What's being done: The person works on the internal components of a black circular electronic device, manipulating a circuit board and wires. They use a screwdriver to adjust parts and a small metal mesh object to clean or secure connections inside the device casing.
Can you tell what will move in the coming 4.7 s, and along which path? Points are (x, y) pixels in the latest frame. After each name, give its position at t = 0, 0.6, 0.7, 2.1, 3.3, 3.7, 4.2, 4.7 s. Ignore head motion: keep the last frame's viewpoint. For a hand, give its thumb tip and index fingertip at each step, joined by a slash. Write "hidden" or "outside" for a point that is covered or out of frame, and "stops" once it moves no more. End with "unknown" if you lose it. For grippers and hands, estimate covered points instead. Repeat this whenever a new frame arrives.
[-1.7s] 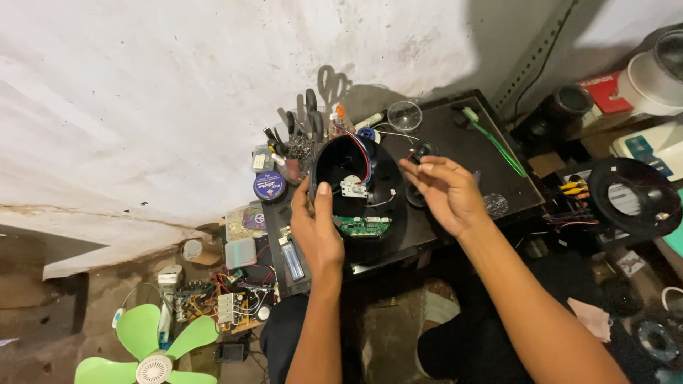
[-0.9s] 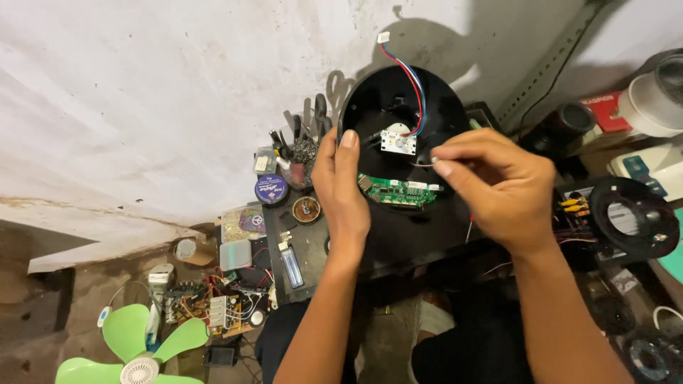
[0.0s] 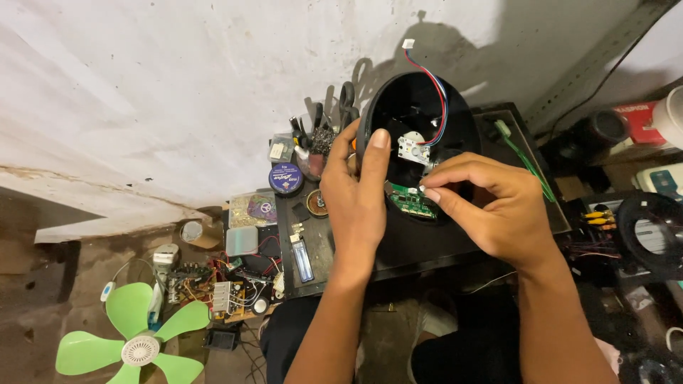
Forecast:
left hand: (378, 136)/(371, 122) (389, 139)/(374, 114) (388, 140)/(373, 115) (385, 150)/(371, 108) (388, 166)/(369, 110) stops

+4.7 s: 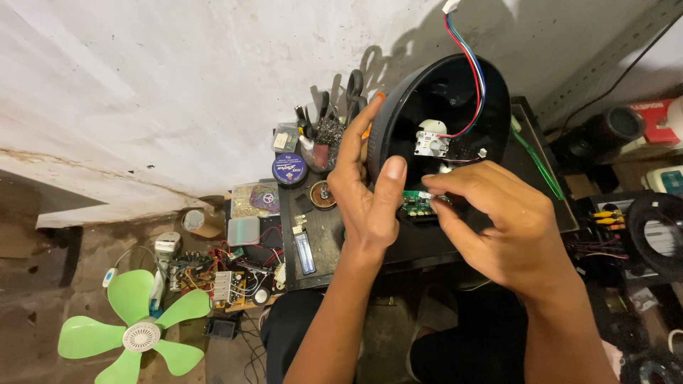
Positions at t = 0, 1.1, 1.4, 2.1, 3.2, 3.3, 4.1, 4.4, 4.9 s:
left hand: (396, 160)/(377, 100) (389, 157)/(376, 101) (367, 157)/(371, 107) (361, 164)/(366, 114) (349, 179)/(363, 116) (351, 178)/(365, 115) (354, 181)/(362, 116) (354, 176)/(362, 112) (348, 179)/(355, 121)
right hand: (433, 197)/(429, 186) (432, 202)/(433, 187) (466, 185)/(468, 177) (548, 153)/(573, 126) (429, 205)/(439, 164) (424, 204)/(439, 164) (425, 198)/(441, 164) (446, 195)/(445, 169) (422, 204)/(437, 168)

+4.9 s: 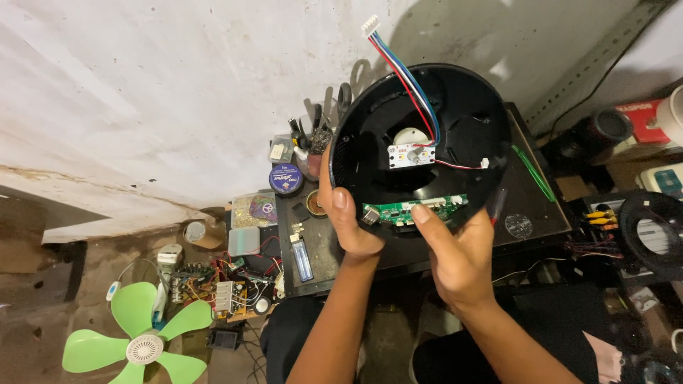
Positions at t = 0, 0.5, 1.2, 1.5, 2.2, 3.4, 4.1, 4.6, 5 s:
black round device casing with circuit board and wires: (419, 148) (420, 149) (416, 147) (419, 148) (436, 143) (435, 148) (431, 153) (438, 152) (460, 140)
left hand: (334, 187)/(341, 132) (339, 186)/(348, 125) (333, 190)/(335, 136) (332, 189)/(331, 146) (346, 180)/(353, 121) (345, 190)/(350, 122) (333, 195)/(340, 122) (343, 190)/(351, 121) (425, 188)/(383, 116)
right hand: (407, 209)/(419, 175) (409, 207)/(427, 167) (423, 208)/(431, 169) (416, 217)/(435, 173) (430, 204)/(448, 165) (427, 208)/(436, 174) (417, 215)/(429, 178) (419, 208)/(435, 167) (440, 190)/(459, 159)

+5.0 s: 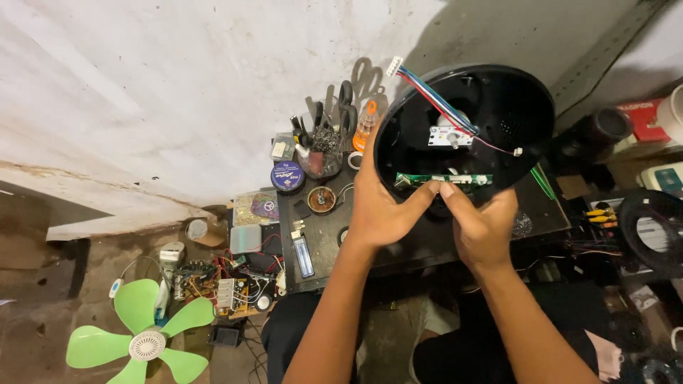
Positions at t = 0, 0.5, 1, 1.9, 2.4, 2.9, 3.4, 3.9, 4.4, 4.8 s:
black round device casing with circuit board and wires: (462, 137) (477, 146) (477, 152) (476, 148) (480, 146) (480, 147) (463, 148) (430, 146) (430, 176) (428, 186)
left hand: (427, 183)/(386, 113) (442, 191)/(404, 117) (448, 191)/(412, 112) (446, 190)/(411, 116) (445, 190)/(412, 117) (445, 188)/(412, 117) (395, 159)/(397, 129) (385, 145)/(373, 143) (395, 180)/(389, 202) (437, 244)/(428, 214)
right hand: (442, 186)/(461, 155) (453, 195)/(480, 164) (450, 196)/(487, 162) (453, 195)/(497, 162) (454, 195)/(500, 159) (450, 194)/(498, 157) (445, 196)/(478, 161) (498, 166)/(508, 139) (483, 186)/(470, 169) (482, 188)/(473, 166)

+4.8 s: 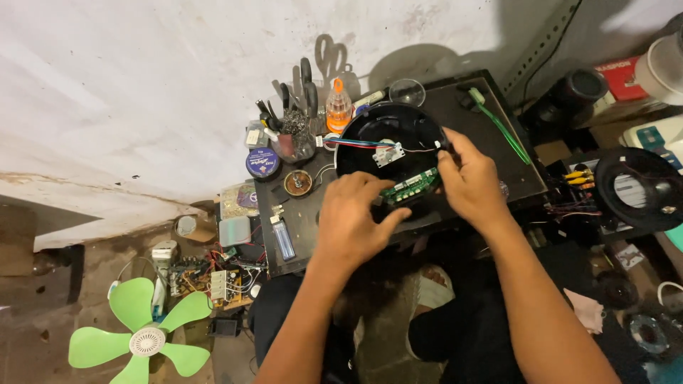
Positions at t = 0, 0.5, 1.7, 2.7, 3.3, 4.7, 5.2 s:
black round device casing with circuit board and wires: (392, 158) (382, 174) (369, 165) (378, 162) (382, 161) (383, 166) (392, 167)
left hand: (403, 213)/(392, 185) (402, 228)/(390, 197) (394, 214)/(379, 190) (398, 216)/(385, 190) (400, 214)/(386, 192) (385, 199)/(389, 196) (368, 177)/(344, 153)
right hand: (445, 155)/(436, 134) (428, 168)/(422, 148) (417, 195)/(422, 171) (396, 190)/(398, 188) (397, 190)/(395, 188) (400, 192)/(395, 188) (404, 197)/(400, 191)

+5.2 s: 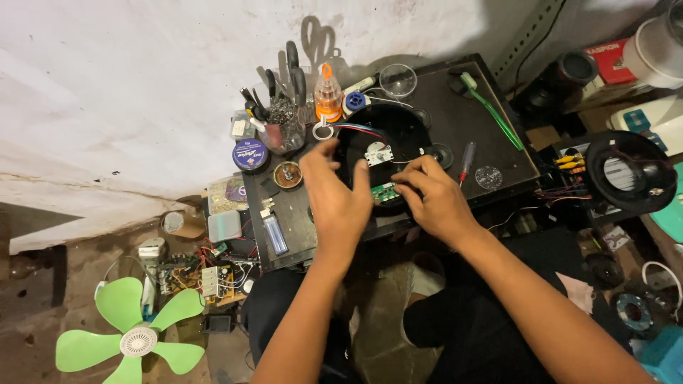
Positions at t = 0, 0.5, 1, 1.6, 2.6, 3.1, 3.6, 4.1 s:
black round device casing with circuit board and wires: (384, 156) (392, 159) (404, 167) stops
left hand: (360, 167)/(334, 142) (348, 157)/(344, 146) (356, 161)/(351, 135) (358, 162)/(357, 134) (356, 163)/(354, 136) stops
right hand: (397, 186)/(393, 180) (401, 191)/(398, 187) (399, 188)/(392, 185) (394, 196)/(387, 190) stops

